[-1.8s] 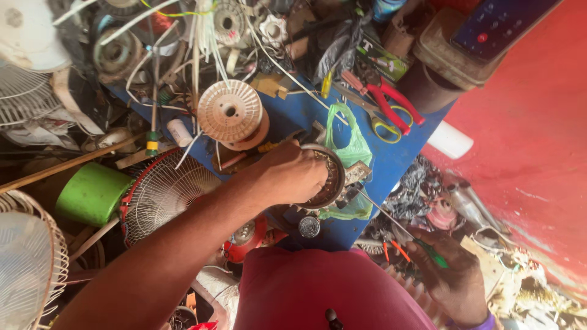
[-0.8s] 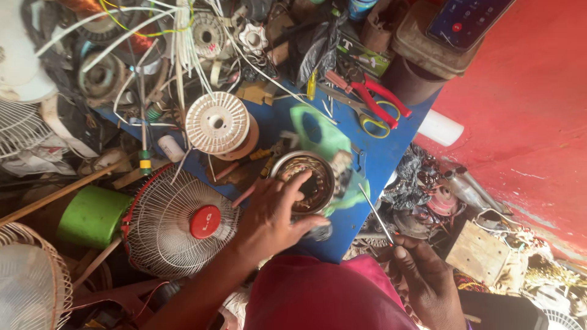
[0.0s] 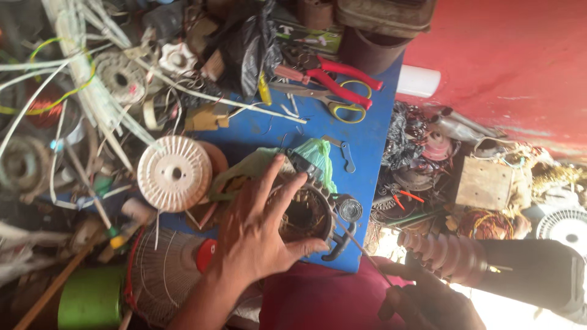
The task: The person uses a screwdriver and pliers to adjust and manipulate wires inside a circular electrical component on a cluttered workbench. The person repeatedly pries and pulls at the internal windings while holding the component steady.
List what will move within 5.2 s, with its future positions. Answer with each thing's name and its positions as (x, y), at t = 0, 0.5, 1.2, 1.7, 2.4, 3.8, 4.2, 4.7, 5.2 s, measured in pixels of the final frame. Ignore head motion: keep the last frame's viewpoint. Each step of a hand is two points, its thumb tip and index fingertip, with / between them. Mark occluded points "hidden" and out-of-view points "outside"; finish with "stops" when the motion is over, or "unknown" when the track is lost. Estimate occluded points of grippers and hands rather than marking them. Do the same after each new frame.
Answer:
green-handled screwdriver: (378, 270) (357, 269) (351, 264) (356, 262) (328, 151) (320, 146) stops
small grey-handled blade: (345, 152) (345, 152) (345, 152) (345, 152) hidden (336, 222) hidden hidden hidden
left hand: (326, 243)/(301, 170) (325, 234)/(292, 174) (318, 230)/(289, 169) (306, 218)/(290, 165) (301, 221)/(297, 175) (299, 214)/(292, 173) (291, 214)/(288, 175) (296, 213)/(292, 174) (297, 212)/(294, 174)
right hand: (393, 287)/(386, 266) (381, 296)/(378, 284) (365, 295)/(365, 297) (359, 273)/(356, 265) (329, 170)/(331, 146) (332, 234)/(338, 223) (314, 235)/(317, 228) (314, 237)/(318, 219) (313, 246)/(315, 221)

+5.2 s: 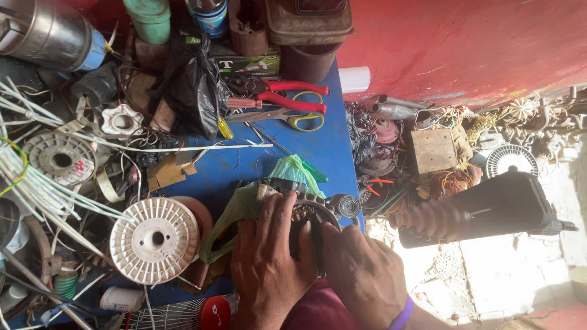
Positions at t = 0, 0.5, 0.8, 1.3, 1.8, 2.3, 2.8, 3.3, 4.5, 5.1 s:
left hand: (305, 227)/(290, 191) (305, 227)/(289, 190) (303, 228)/(290, 190) (297, 230)/(288, 191) (297, 232)/(289, 192) (295, 233)/(288, 192) (294, 228)/(287, 193) (289, 233)/(285, 193) stops
right hand: (332, 255)/(326, 229) (337, 251)/(331, 226) (338, 251)/(329, 223) (336, 243)/(329, 225) (339, 247)/(333, 223) (338, 250)/(329, 228) (340, 247)/(329, 219) (337, 249)/(328, 218) (338, 240)/(328, 228) (333, 259)/(329, 222)

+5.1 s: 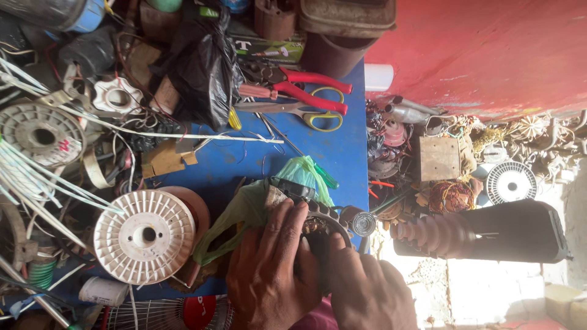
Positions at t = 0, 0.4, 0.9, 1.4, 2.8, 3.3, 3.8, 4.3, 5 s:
right hand: (341, 275)/(343, 236) (337, 272)/(342, 242) (355, 260)/(351, 240) (346, 255)/(350, 238) (351, 256)/(344, 240) (354, 253)/(347, 237) (352, 247)/(344, 232) (360, 257)/(352, 248) (352, 248)/(348, 242)

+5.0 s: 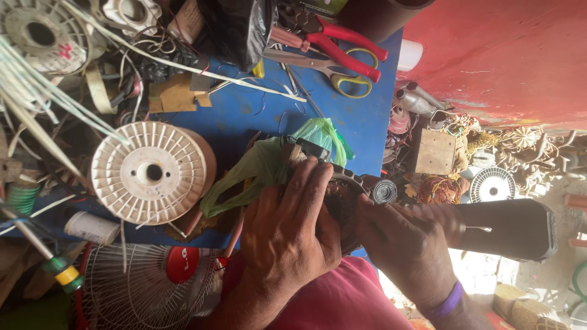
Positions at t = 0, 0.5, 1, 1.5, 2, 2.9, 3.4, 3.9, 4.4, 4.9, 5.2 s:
round motor stator housing with windings: (341, 207) (341, 206) (339, 212) (341, 203) (347, 220) (360, 222) (360, 221) (362, 224) (362, 223) (360, 215) (361, 217)
green-handled screwdriver: (321, 116) (321, 116) (321, 116) (321, 116) (321, 116) (387, 235) (383, 234) (396, 241) (361, 232) (347, 219) (360, 233)
left hand: (319, 208)/(323, 162) (319, 210)/(323, 163) (318, 209)/(323, 159) (319, 209)/(324, 160) (326, 215)/(335, 166) (334, 216)/(342, 169) (334, 219)/(340, 171) (335, 228)/(341, 173) stops
right hand: (364, 220)/(362, 213) (367, 228)/(360, 214) (362, 225)/(358, 208) (360, 223)/(363, 207) (347, 135)/(348, 106) (420, 270)/(415, 253) (418, 273)/(402, 241) (430, 273)/(420, 249) (385, 269)/(377, 243) (371, 260)/(365, 232) (391, 265)/(378, 236)

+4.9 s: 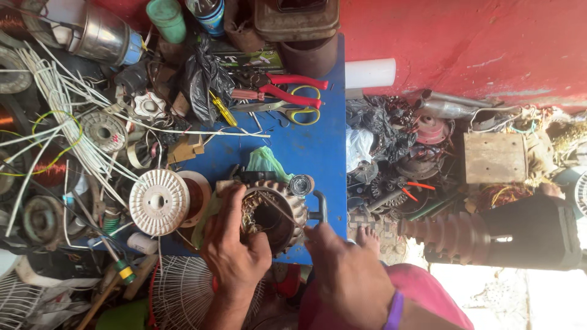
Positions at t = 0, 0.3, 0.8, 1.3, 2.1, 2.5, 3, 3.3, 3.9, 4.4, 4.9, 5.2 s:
round motor stator housing with windings: (269, 216) (268, 217) (265, 218) (267, 217) (265, 220) (262, 223) (263, 223) (267, 225) (266, 220) (263, 220) (257, 217) (254, 217)
green-handled screwdriver: (303, 227) (321, 240) (309, 237) (315, 231) (308, 242) (335, 223) (418, 224) (407, 232) (328, 244) (317, 246) (302, 237) (303, 245)
left hand: (250, 228)/(236, 185) (247, 226)/(237, 184) (245, 227)/(235, 185) (247, 234)/(234, 187) (245, 232)/(233, 187) (245, 229)/(234, 190) (272, 216)/(267, 202) (268, 220)/(263, 212) (276, 227)/(268, 217) (277, 226)/(265, 219) (278, 221)/(261, 212) (273, 222)/(258, 212)
right hand: (319, 261)/(315, 236) (347, 268)/(335, 242) (334, 268)/(320, 234) (338, 264)/(324, 240) (324, 269)/(320, 246) (342, 247)/(343, 228) (421, 248)/(432, 225) (412, 251)/(422, 232) (352, 278)/(349, 254) (344, 279)/(336, 246) (328, 272)/(320, 242) (330, 278)/(322, 253)

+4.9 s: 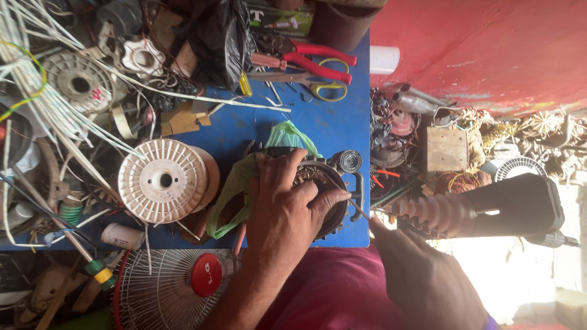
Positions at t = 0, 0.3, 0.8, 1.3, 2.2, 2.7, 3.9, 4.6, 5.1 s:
green-handled screwdriver: (367, 217) (374, 229) (371, 233) (370, 235) (402, 166) hidden (336, 137) stops
small grey-handled blade: (301, 93) (301, 93) (301, 93) (301, 93) (301, 93) hidden (379, 167) (346, 194) (337, 192)
left hand: (347, 199)/(314, 190) (344, 200)/(314, 191) (340, 201)/(317, 191) (341, 201)/(313, 191) (344, 197)/(318, 186) (341, 204)/(324, 189) (314, 194)/(309, 189) (316, 191)/(308, 189) (315, 188)/(307, 185)
right hand: (388, 253)/(378, 223) (393, 258)/(384, 234) (395, 269)/(382, 241) (388, 270)/(381, 244) (408, 192)/(401, 173) (335, 126)/(336, 116) (402, 177)/(384, 186) (335, 192)/(330, 177) (327, 194)/(323, 180)

